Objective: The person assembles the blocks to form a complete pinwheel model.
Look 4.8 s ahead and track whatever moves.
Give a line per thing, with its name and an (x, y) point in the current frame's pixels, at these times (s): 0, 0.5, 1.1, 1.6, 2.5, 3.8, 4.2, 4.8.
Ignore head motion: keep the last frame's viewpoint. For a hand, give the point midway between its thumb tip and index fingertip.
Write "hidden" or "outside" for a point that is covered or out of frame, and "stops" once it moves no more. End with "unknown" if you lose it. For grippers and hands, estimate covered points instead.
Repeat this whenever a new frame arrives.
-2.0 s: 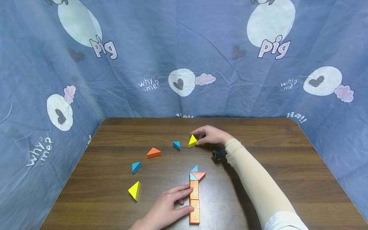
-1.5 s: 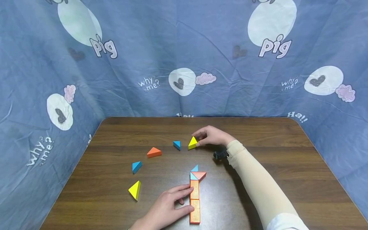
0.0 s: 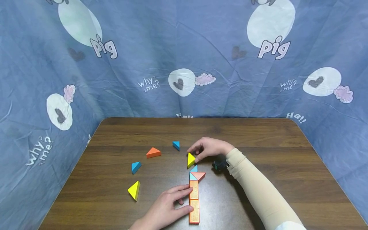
right hand: (185, 157) (185, 156) (185, 154) (185, 156) (186, 158) (198, 163) (195, 188) (191, 199)

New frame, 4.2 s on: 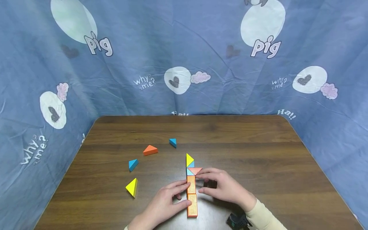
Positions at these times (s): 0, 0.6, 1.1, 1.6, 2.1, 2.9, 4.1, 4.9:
small blue triangular block: (173, 142) (173, 142) (173, 142) (173, 142) (173, 142) (173, 141) (173, 140) (178, 152)
left hand: (186, 191) (186, 191) (186, 191) (186, 191) (169, 157) (169, 140) (169, 140) (174, 154)
right hand: (192, 183) (188, 194) stops

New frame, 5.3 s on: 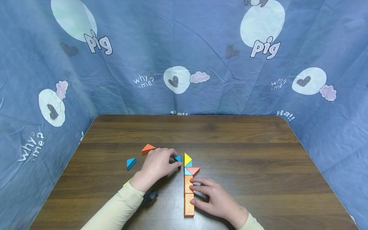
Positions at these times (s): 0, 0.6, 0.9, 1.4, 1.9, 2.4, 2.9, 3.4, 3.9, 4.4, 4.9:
left hand: (174, 160) (175, 163) (174, 164) (173, 162) (174, 161) (175, 161) (175, 159) (158, 148) (141, 146) (137, 147) (137, 148)

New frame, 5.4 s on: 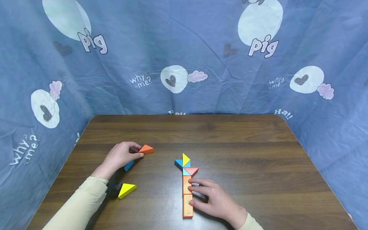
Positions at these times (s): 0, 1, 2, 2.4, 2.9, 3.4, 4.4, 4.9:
orange-red triangular block: (146, 149) (146, 147) (166, 161) (169, 165) (170, 166) (172, 166) (175, 166) (175, 166)
left hand: (138, 151) (138, 151) (157, 165) (160, 167) (161, 169) (163, 170) (166, 169) (167, 169)

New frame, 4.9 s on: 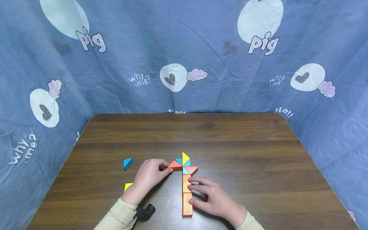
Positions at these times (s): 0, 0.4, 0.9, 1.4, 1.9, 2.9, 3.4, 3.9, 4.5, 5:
small blue triangular block: (127, 164) (127, 164) (127, 164) (127, 164) (127, 164) (127, 164) (128, 163) (130, 156) (153, 161) (166, 169)
left hand: (166, 168) (167, 168) (166, 167) (151, 157) (124, 153) (123, 162) (123, 162) (125, 157) (147, 162) (161, 170)

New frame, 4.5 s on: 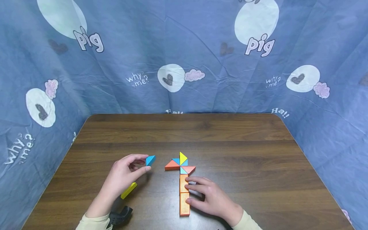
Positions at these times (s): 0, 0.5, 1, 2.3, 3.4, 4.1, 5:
small blue triangular block: (150, 160) (164, 168) (170, 173) (170, 175) (173, 172) stops
left hand: (144, 162) (158, 170) (164, 175) (163, 179) (166, 176) stops

